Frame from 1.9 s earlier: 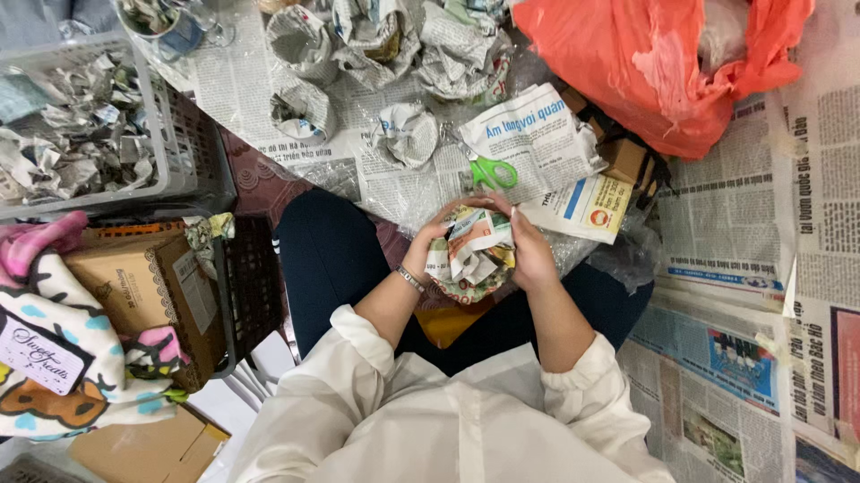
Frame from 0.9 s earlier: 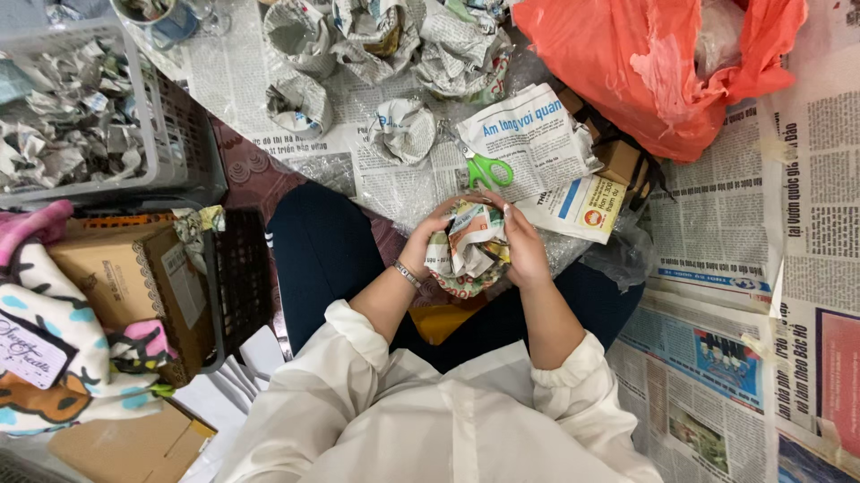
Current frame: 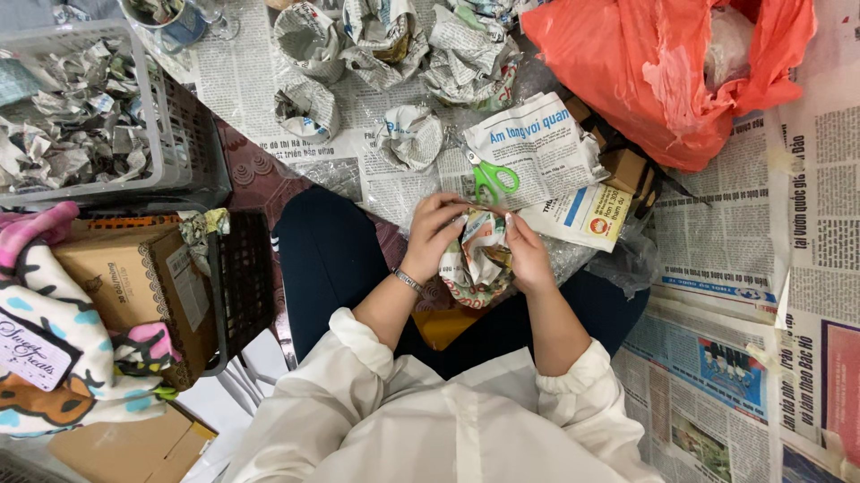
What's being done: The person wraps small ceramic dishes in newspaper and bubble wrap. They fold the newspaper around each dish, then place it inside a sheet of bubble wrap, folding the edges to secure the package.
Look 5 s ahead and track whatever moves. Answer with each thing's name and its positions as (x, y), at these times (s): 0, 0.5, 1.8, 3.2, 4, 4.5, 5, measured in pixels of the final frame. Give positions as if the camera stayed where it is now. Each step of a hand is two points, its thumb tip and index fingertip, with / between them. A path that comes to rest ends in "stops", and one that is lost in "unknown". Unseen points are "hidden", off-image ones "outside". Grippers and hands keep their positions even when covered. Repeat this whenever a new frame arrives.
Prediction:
dish wrapped in colorful newspaper: (477, 254) (486, 239) (504, 215) (488, 215) (501, 219) (484, 236) (487, 230)
left hand: (460, 226)/(465, 208) (467, 228)/(480, 197) (473, 205)/(476, 189) (488, 193)/(492, 177) (493, 193)/(497, 186) (475, 188)/(489, 181) (481, 193)/(491, 181)
right hand: (511, 218)/(491, 209) (527, 218)/(521, 203) (456, 244)/(479, 216) (458, 264)/(476, 249) (449, 257)/(474, 247) (510, 241)/(523, 219) (517, 209)/(521, 194)

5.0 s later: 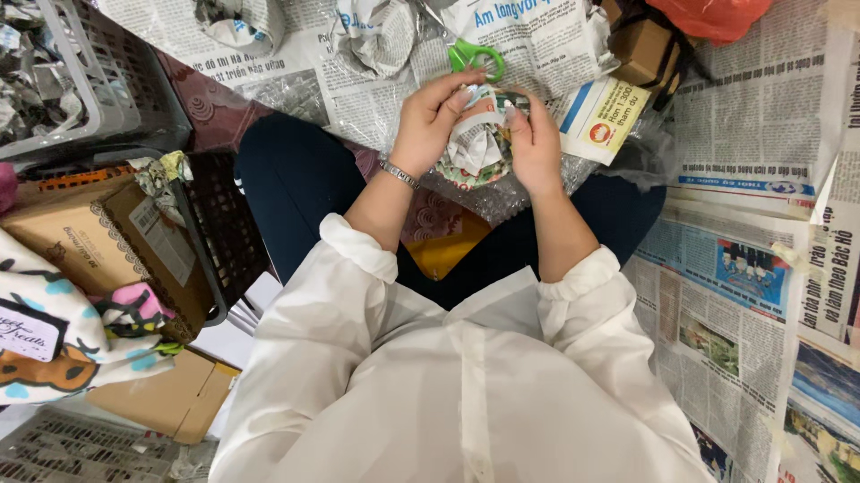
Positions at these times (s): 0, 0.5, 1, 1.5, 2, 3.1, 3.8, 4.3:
dish wrapped in colorful newspaper: (477, 137) (491, 120) (436, 118) (132, 52) outside outside stops
newspaper sheet with blue headline: (531, 35) (531, 35) (531, 35) (531, 35) (531, 35) (531, 35) (538, 49) (453, 71)
left hand: (467, 92)/(477, 75) (474, 147)/(446, 82) (382, 104)/(400, 105) (87, 74)/(99, 56) outside (463, 126)/(467, 83) (460, 140)/(449, 73) (388, 96)/(417, 77)
right hand: (512, 107)/(516, 87) (537, 102)/(533, 87) (493, 147)/(487, 99) (461, 136)/(451, 105) (459, 137)/(452, 113) (558, 90)/(573, 65) (608, 83)/(592, 86) (510, 112)/(521, 98)

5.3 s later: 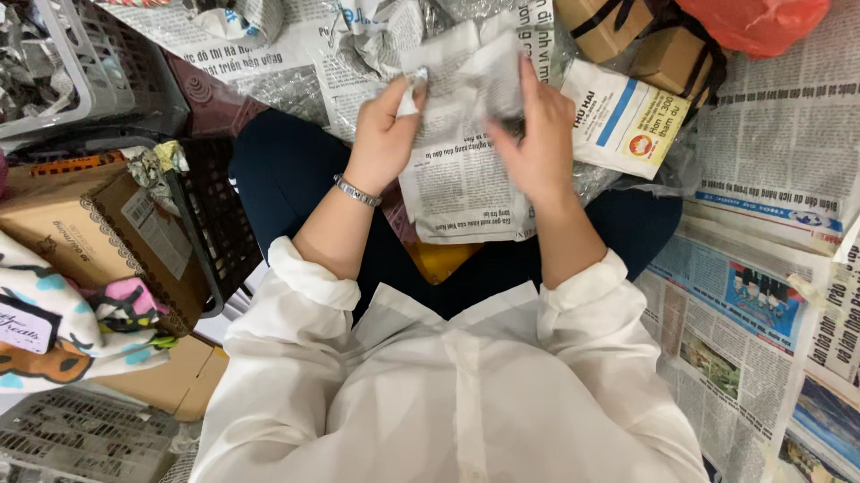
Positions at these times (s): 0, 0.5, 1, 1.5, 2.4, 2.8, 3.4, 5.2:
newspaper sheet with blue headline: (464, 134) (464, 134) (450, 153) (444, 138) (456, 104) (455, 76) (468, 89) (473, 97)
crumpled newspaper scrap: hidden hidden hidden hidden (568, 112) (576, 65) outside outside
left hand: (411, 114)/(422, 95) (395, 86)/(402, 75) (392, 88)/(381, 46) (473, 169)/(477, 109) (469, 150)/(468, 89) (474, 169)/(482, 106) (501, 178)/(492, 131) unknown
right hand: (488, 122)/(520, 69) (534, 105)/(540, 76) (489, 136)/(494, 94) (510, 115)/(535, 74) (558, 113)/(584, 110) unknown

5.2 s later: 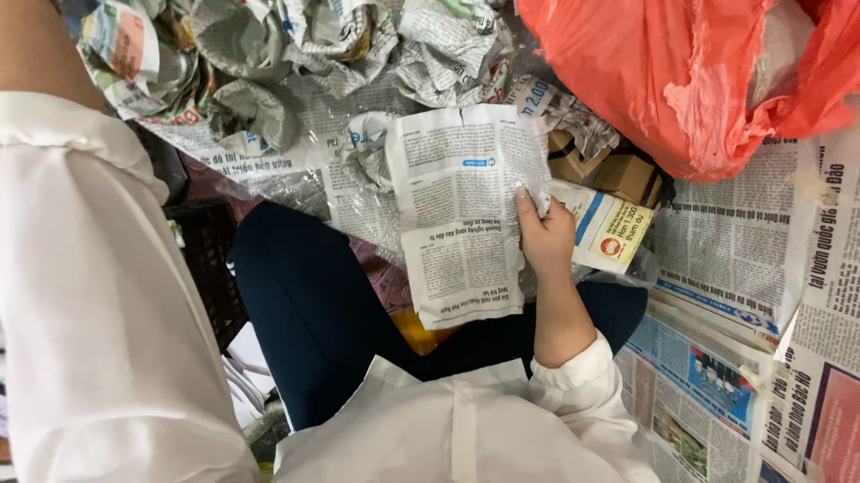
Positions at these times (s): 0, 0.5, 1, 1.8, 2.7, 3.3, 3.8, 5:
newspaper sheet with blue headline: (468, 208) (466, 209) (645, 279) (610, 233) (624, 238) (654, 243) (600, 234) (474, 283)
light blue floral bowl: hidden hidden hidden hidden (535, 233) (535, 233) (504, 212) (483, 240)
plain pale green dish: hidden hidden (302, 149) (541, 274) (441, 254) (405, 284) stops
right hand: (521, 194)/(519, 191) (523, 196)/(522, 193) (648, 255)/(641, 236) (658, 243)/(634, 214) (665, 252)/(632, 221) (684, 265)/(667, 231) (640, 260)/(618, 223) (539, 219)/(541, 196)

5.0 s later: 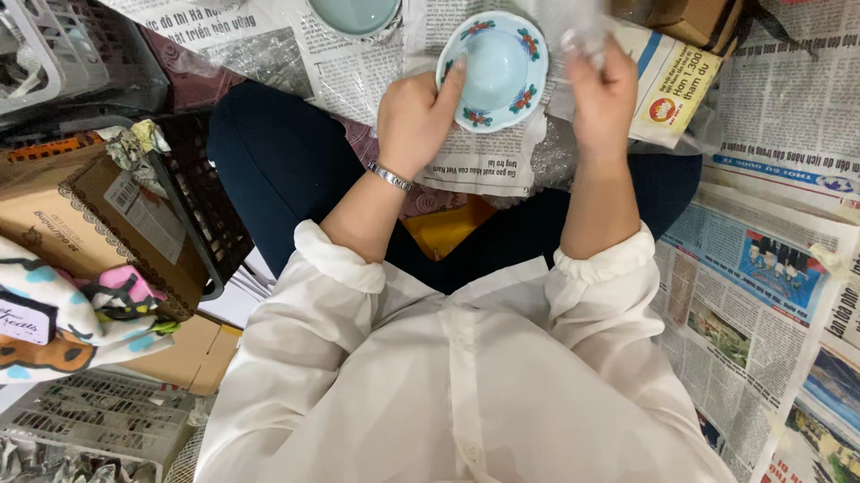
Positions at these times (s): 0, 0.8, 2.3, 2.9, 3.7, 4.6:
newspaper sheet with blue headline: (484, 145) (489, 141) (485, 82) (467, 80) (470, 73) (491, 60)
light blue floral bowl: (492, 71) (496, 91) hidden (464, 54) (476, 33) (510, 37)
left hand: (460, 70)/(449, 110) (487, 132)/(495, 60) (451, 116)/(470, 103) (455, 145)/(427, 133) (433, 76)/(437, 86) (476, 106)/(470, 58)
right hand: (563, 48)/(566, 17) (523, 101)/(519, 69) (506, 121)/(504, 76) (511, 97)/(513, 68) (496, 99)/(502, 72) (505, 89)/(510, 65)

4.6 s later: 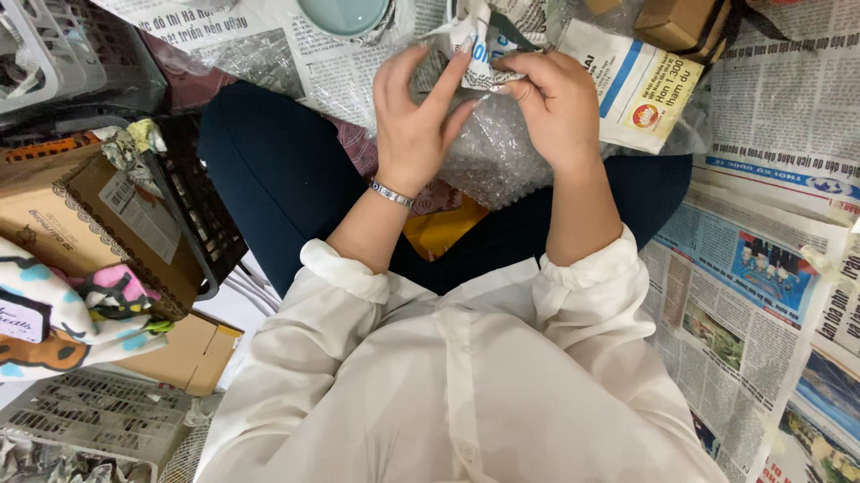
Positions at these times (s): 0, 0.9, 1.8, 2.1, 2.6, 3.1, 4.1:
newspaper sheet with blue headline: (484, 56) (479, 74) (472, 21) (471, 21) (477, 26) stops
light blue floral bowl: (500, 34) (469, 25) hidden hidden (456, 21) (460, 20) (445, 21)
left hand: (469, 104)/(462, 55) (438, 100)/(448, 69) (455, 114)/(447, 63) (464, 127)/(441, 70) (469, 134)/(452, 71) (455, 121)/(425, 67) (456, 102)/(440, 58)

